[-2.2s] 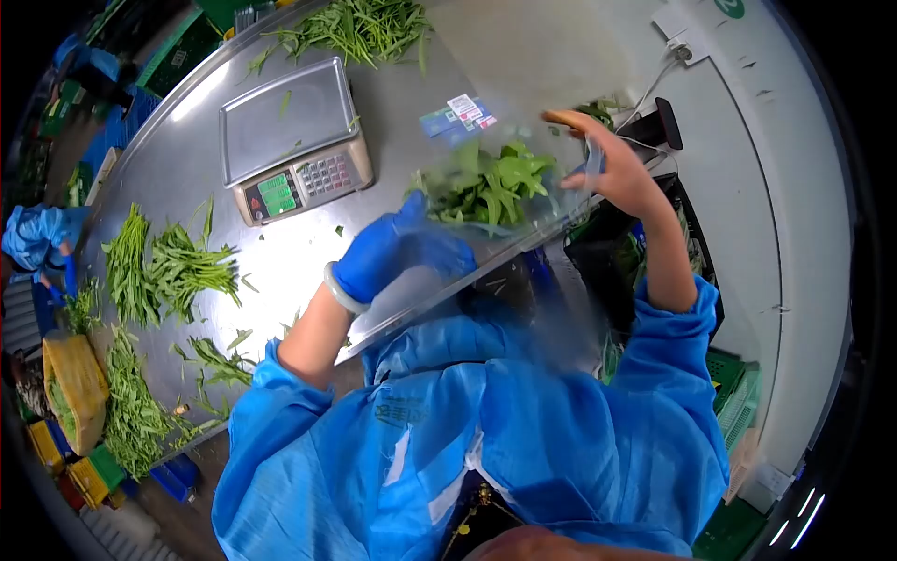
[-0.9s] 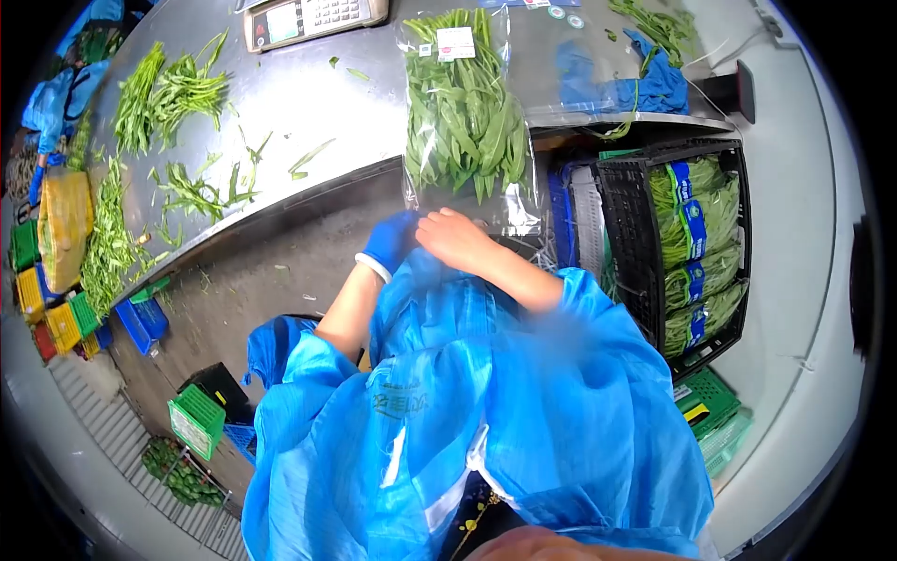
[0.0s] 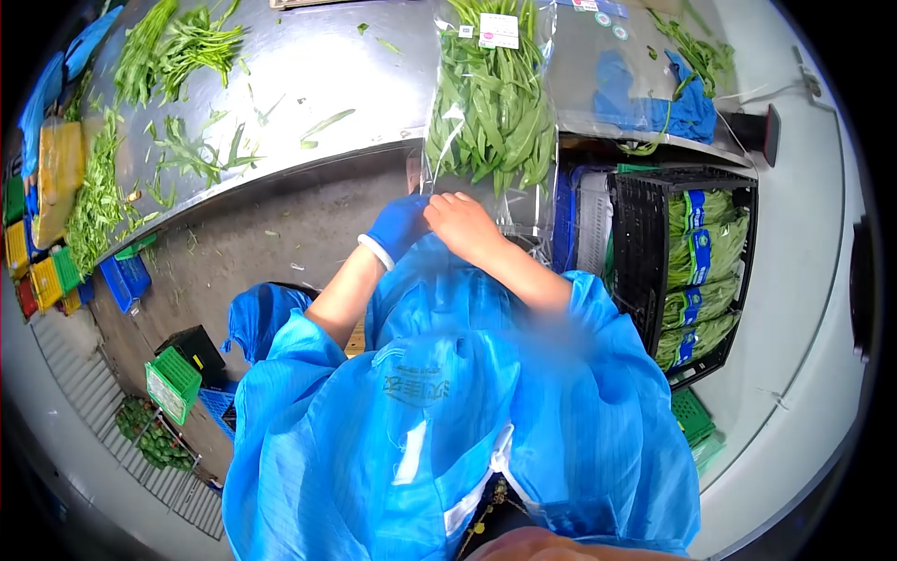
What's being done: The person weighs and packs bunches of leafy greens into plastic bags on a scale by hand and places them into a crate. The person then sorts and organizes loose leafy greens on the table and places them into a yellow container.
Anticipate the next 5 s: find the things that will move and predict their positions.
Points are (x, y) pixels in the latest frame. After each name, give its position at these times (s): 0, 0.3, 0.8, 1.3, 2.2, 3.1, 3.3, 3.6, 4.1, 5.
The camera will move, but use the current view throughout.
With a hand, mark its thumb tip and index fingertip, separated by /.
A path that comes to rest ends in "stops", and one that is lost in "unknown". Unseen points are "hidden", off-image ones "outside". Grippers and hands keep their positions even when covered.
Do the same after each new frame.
clear labeled bag of greens: (492, 109) (491, 113) (495, 104) (501, 91) outside (809, 211) (788, 280) (747, 257) (722, 230) outside
left hand: (427, 211)/(436, 208) (420, 203)/(431, 202) (422, 200)/(435, 173) (410, 142)/(416, 158) (384, 29)/(393, 6) (650, 115)/(655, 98) (661, 122)/(658, 121) (605, 121)/(605, 123) (463, 116)/(465, 112) (199, 77)/(204, 71)
right hand: (435, 223)/(437, 218) (500, 264)/(501, 261) (554, 213)/(550, 192) (550, 162)/(545, 178) (625, 63)/(613, 23) (678, 203)/(675, 192) (720, 280)/(715, 270) (710, 278)/(711, 289) (691, 227)/(713, 220) (219, 29)/(221, 21)

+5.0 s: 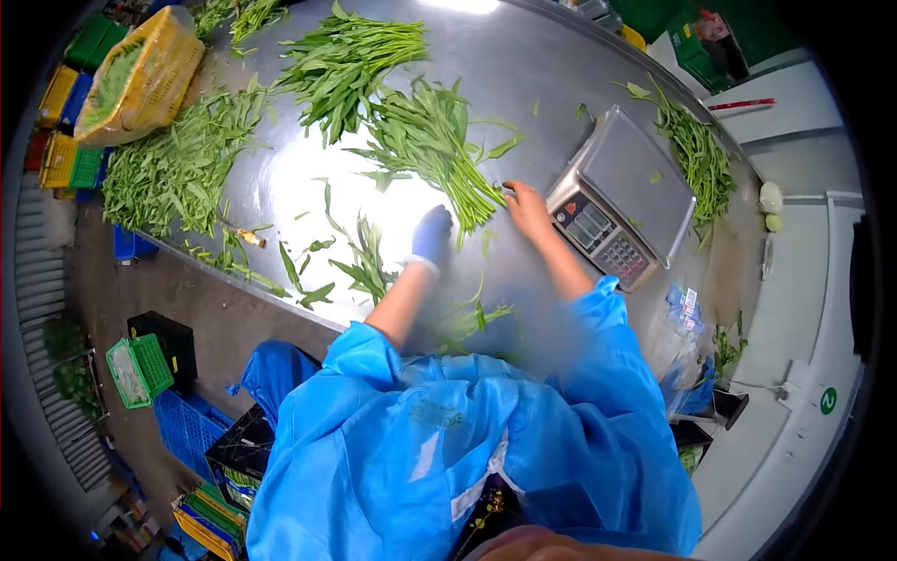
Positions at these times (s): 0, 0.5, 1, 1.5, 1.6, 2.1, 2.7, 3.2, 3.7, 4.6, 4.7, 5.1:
bunch of leafy greens: (432, 144) (426, 147) (410, 153) (369, 154) (408, 170) (406, 176) (404, 178) (407, 184) (395, 183) (286, 165) (298, 168) (300, 169)
small bunch of leafy greens: hidden hidden hidden hidden hidden hidden hidden hidden (564, 95) (529, 56) stops
left hand: (444, 219)/(446, 209) (439, 189)/(448, 189) (428, 201)/(436, 195) (395, 178)/(418, 169) (416, 208)/(436, 205) (447, 227)/(470, 225) (446, 226)/(460, 216) (429, 243)/(450, 232) (430, 245)/(445, 236) (364, 196)/(366, 178) stops
right hand: (505, 199)/(507, 186) (467, 186)/(465, 182) (488, 171)/(489, 171) (458, 153)/(451, 159) (441, 217)/(441, 226) (439, 245)/(441, 251) (474, 253)/(475, 263) (457, 220)/(461, 223) (503, 112)/(505, 118) (444, 136)/(436, 109) (432, 99)/(422, 63) (403, 50)/(384, 20)

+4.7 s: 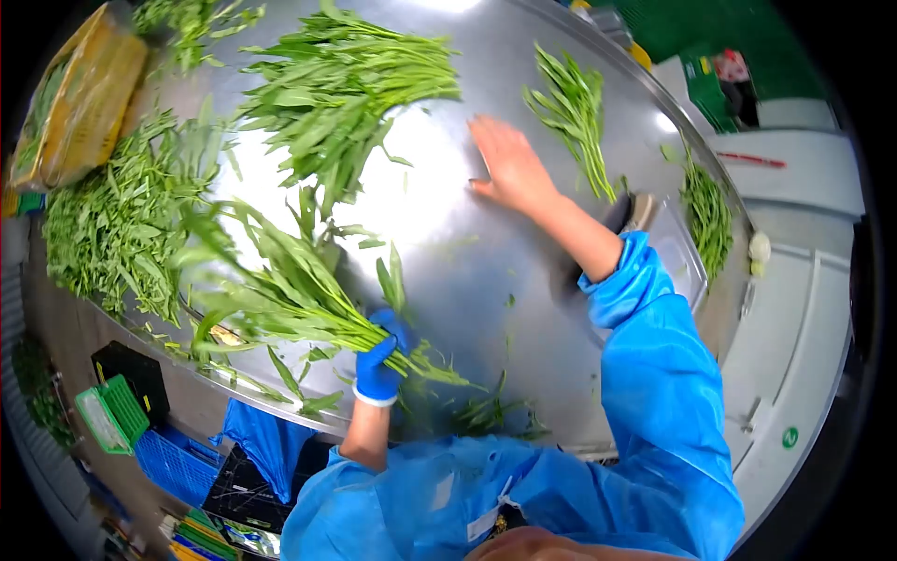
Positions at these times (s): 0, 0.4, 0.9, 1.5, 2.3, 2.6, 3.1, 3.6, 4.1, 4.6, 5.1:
bunch of leafy greens: (294, 295) (295, 287) (323, 278) (397, 320) (726, 268) hidden hidden hidden hidden hidden hidden
large bunch of leafy greens: (348, 91) (330, 96) (362, 93) (611, 266) (781, 334) (684, 267) (676, 263) (668, 268) stops
left hand: (389, 343)/(390, 315) (386, 329)/(383, 304) (394, 323)/(388, 296) (474, 370)/(468, 337) (705, 344)/(705, 319) (665, 312)/(665, 290) (662, 318)/(662, 288) (588, 226)/(584, 217) (522, 283)/(521, 255) (500, 375)/(497, 361) (593, 407)/(608, 393)
right hand: (475, 183)/(471, 130) (424, 81)/(400, 32) (434, 131)/(440, 111) (605, 371)/(584, 355) (740, 365)/(743, 348) (667, 333)/(687, 320) (678, 328)/(690, 314) (665, 334)/(670, 320) (681, 366)/(696, 358) (681, 362)/(686, 363) (685, 356)/(686, 359)

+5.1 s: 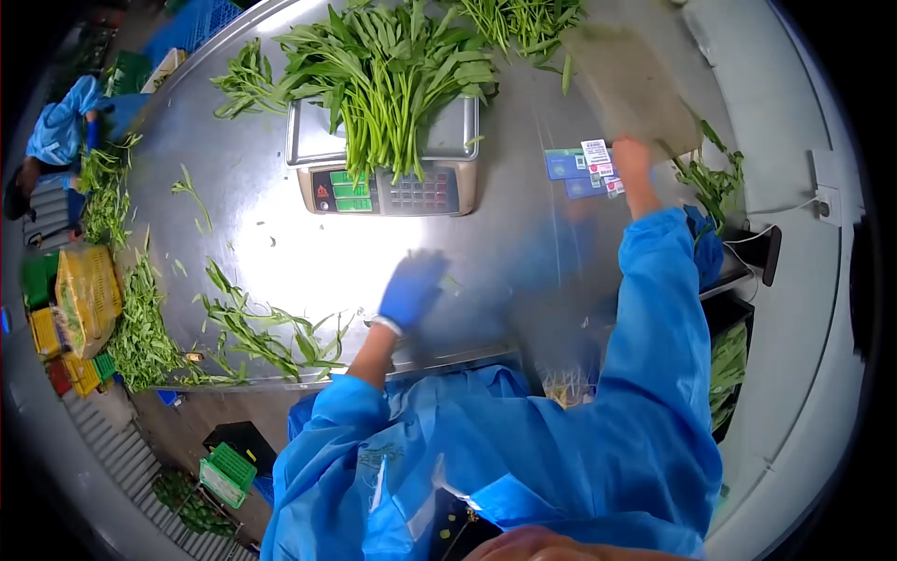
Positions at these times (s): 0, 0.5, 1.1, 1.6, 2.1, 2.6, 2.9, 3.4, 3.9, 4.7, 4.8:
large bunch of leafy greens: (385, 84) (385, 84) (378, 71) (431, 152) (580, 176) (575, 186) (575, 186) (603, 205) (592, 262) (583, 271) (579, 266)
translucent beige wrapping sheet: (634, 95) (569, 194) (567, 223) (567, 223) (567, 223) (558, 252) (557, 259) (565, 258) (549, 269) stops
left hand: (435, 287)/(439, 260) (278, 208)/(275, 190) (361, 90)/(379, 97) (431, 191)/(434, 178) (552, 230)/(550, 212) (476, 232)/(466, 216) (480, 220)/(474, 209) (540, 236)/(542, 222) (526, 300)/(535, 249) unknown
right hand: (613, 147)/(621, 149) (495, 196)/(503, 186) (377, 100)/(373, 108) (469, 216)/(471, 195) (564, 240)/(566, 234) (614, 248)/(621, 224) (632, 264)/(629, 250) (604, 276)/(608, 275) (561, 301)/(563, 285) (603, 269)/(598, 258) (618, 263)/(615, 252)

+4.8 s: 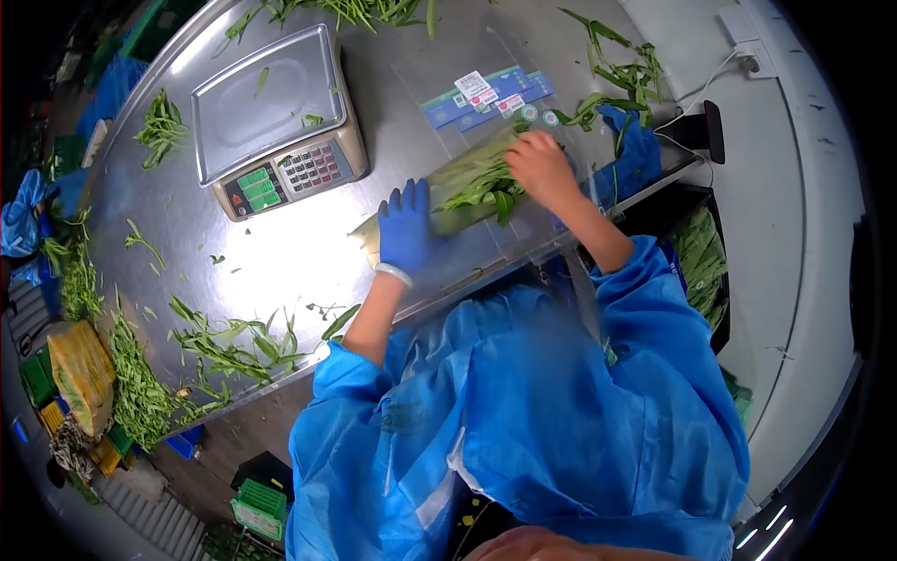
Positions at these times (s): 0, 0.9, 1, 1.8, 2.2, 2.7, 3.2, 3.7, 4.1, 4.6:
large bunch of leafy greens: (476, 185) (488, 180) (490, 177) (625, 215) (589, 288) (572, 267) (535, 235) (492, 235) (490, 218) (519, 275)
translucent beige wrapping sheet: (448, 199) (459, 191) (457, 187) (617, 207) (577, 280) (563, 252) (538, 215) (501, 214) (492, 224) (534, 294)
clear labeled plastic bag: (530, 133) (530, 133) (530, 133) (529, 161) (541, 163) (582, 113) (556, 138) (500, 185) (479, 228) (503, 316)
right hand: (514, 169)/(507, 159) (537, 204)/(536, 194) (485, 239)/(467, 211) (639, 239)/(638, 205) (603, 305)/(587, 280) (592, 228)/(564, 231) (572, 194)/(564, 162) (589, 246)/(607, 231) (592, 230)/(591, 241) (656, 324)/(655, 328)

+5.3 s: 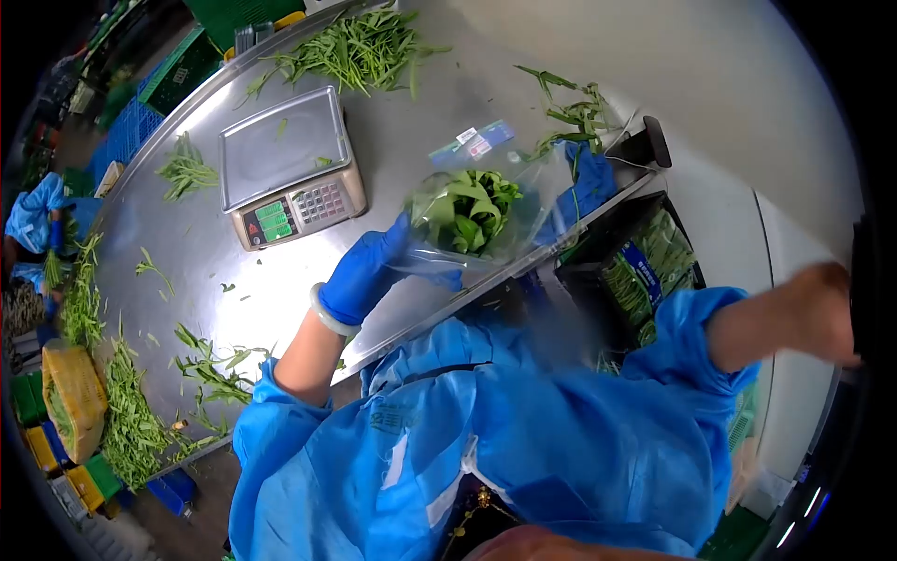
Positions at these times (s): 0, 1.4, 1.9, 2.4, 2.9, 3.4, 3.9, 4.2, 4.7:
large bunch of leafy greens: (469, 210) (467, 285) (467, 287) (465, 286) (455, 286) (463, 295) (461, 291) (458, 286) (455, 278)
clear labeled plastic bag: (474, 213) (469, 287) (470, 293) (469, 291) (458, 290) (465, 297) (461, 285) (459, 284) (456, 272)
left hand: (401, 212)/(440, 261) (442, 375)/(447, 368) (447, 377)/(453, 373) (441, 374)/(447, 369) (432, 378)/(438, 369) (436, 373)/(444, 359) (416, 331)/(420, 339) (419, 329)/(422, 339) (423, 305)/(424, 302)

